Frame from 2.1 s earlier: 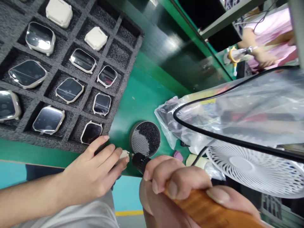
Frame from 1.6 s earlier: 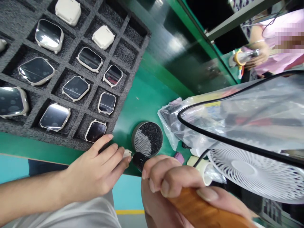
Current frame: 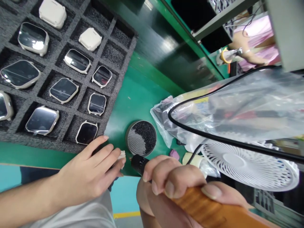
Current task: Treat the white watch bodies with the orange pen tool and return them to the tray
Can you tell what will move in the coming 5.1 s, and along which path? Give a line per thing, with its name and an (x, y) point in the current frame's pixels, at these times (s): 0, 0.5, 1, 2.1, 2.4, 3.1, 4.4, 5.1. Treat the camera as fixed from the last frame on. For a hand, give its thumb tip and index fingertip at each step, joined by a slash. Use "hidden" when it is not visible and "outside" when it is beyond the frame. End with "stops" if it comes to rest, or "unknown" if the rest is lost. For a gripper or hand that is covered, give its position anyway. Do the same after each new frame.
orange pen-style electric screwdriver: (211, 210) (196, 206) outside outside (218, 220) (194, 211) (234, 204) (220, 219)
left hand: (119, 171)/(123, 160) (119, 171)/(124, 159) (121, 171)/(123, 158) (116, 168)/(123, 158) (112, 167)/(123, 158) (113, 167)/(122, 159) (111, 169)/(123, 159) (113, 167)/(123, 159)
right hand: outside/(214, 199) outside/(176, 193) unknown

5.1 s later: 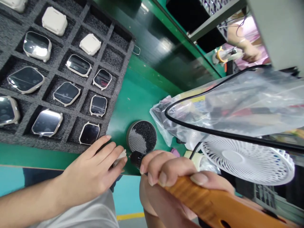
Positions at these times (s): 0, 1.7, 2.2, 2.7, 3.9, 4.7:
orange pen-style electric screwdriver: (216, 208) hidden (264, 214) (238, 198) (235, 201) (207, 204)
white watch body: (121, 155) outside outside stops
white watch body: hidden hidden hidden (106, 151) (119, 156) (120, 156)
left hand: (115, 167)/(125, 158) outside unknown

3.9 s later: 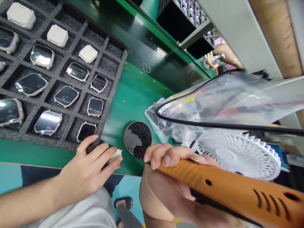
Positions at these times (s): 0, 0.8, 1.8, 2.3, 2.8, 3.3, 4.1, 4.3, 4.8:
orange pen-style electric screwdriver: (209, 182) (185, 185) (206, 176) (200, 175) (214, 187) (195, 192) (183, 190) (188, 194) (207, 179)
left hand: (112, 165)/(120, 158) (113, 167)/(120, 158) (113, 168)/(122, 155) (114, 168)/(120, 157) (116, 168)/(121, 158) (118, 169)/(121, 157) (118, 169)/(121, 158) (119, 170)/(121, 158) (114, 165)/(118, 156)
right hand: outside/(199, 162) (196, 197)/(184, 171) (254, 221)/(197, 155) (241, 218)/(190, 154) (267, 226)/(200, 161) (204, 205)/(189, 174) (183, 196)/(174, 173) outside/(177, 166) (251, 224)/(192, 156)

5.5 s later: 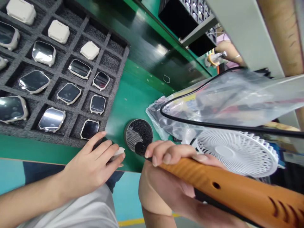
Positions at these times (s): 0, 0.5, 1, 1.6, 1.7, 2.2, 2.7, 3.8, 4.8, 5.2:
orange pen-style electric screwdriver: (216, 185) (204, 190) (190, 185) (192, 183) (202, 180) (202, 170) (202, 174) (197, 182) (200, 169) (199, 167)
right hand: outside/(203, 161) (208, 192)/(193, 171) (201, 185)/(185, 166) (217, 202)/(179, 160) (240, 208)/(186, 157) (246, 211)/(189, 149) (257, 206)/(188, 151) (214, 197)/(201, 172) (225, 186)/(189, 149) (230, 188)/(188, 148)

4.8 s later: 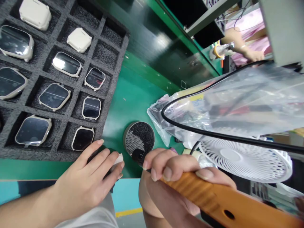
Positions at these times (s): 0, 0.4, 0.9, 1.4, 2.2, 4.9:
orange pen-style electric screwdriver: (226, 206) (224, 204) (219, 219) (201, 211) (196, 218) (242, 208)
left hand: (114, 175)/(122, 164) (112, 173)/(122, 165) (114, 175)/(122, 163) (115, 173)/(122, 162) (116, 173)/(121, 163) (103, 185)/(120, 169)
right hand: outside/(207, 175) outside/(206, 173) outside/(227, 202) (223, 220)/(206, 197) (205, 225)/(193, 206) outside/(232, 178)

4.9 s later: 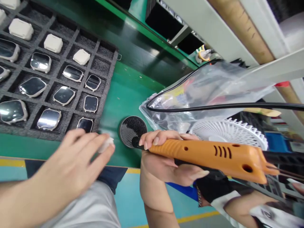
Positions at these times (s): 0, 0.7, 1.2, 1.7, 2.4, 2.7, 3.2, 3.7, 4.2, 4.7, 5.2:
orange pen-style electric screwdriver: (191, 152) (189, 169) (172, 165) (156, 165) (189, 152) (184, 149) (187, 167) (175, 165) (160, 166) (198, 168) (184, 151)
white watch body: (106, 144) (115, 152) (115, 151) (115, 150) (113, 152) (117, 150) (116, 150) (116, 150) (116, 150) (115, 154) (118, 153)
left hand: (101, 157)/(115, 149) (111, 160)/(119, 154) (112, 159)/(118, 154) (112, 159)/(118, 154) (117, 161)/(119, 149) (111, 163)/(119, 153) (112, 161)/(120, 153) (115, 162)/(120, 154) (112, 160)/(120, 153) (114, 165)/(122, 153) (111, 163)/(118, 156)
right hand: (212, 174)/(187, 136) (222, 186)/(183, 150) (184, 167)/(170, 148) (164, 168)/(144, 155) (214, 179)/(181, 137) (206, 172)/(177, 135) (213, 199)/(184, 150) (183, 170)/(168, 152) (178, 179)/(152, 161) (230, 192)/(184, 148) (212, 176)/(175, 136)

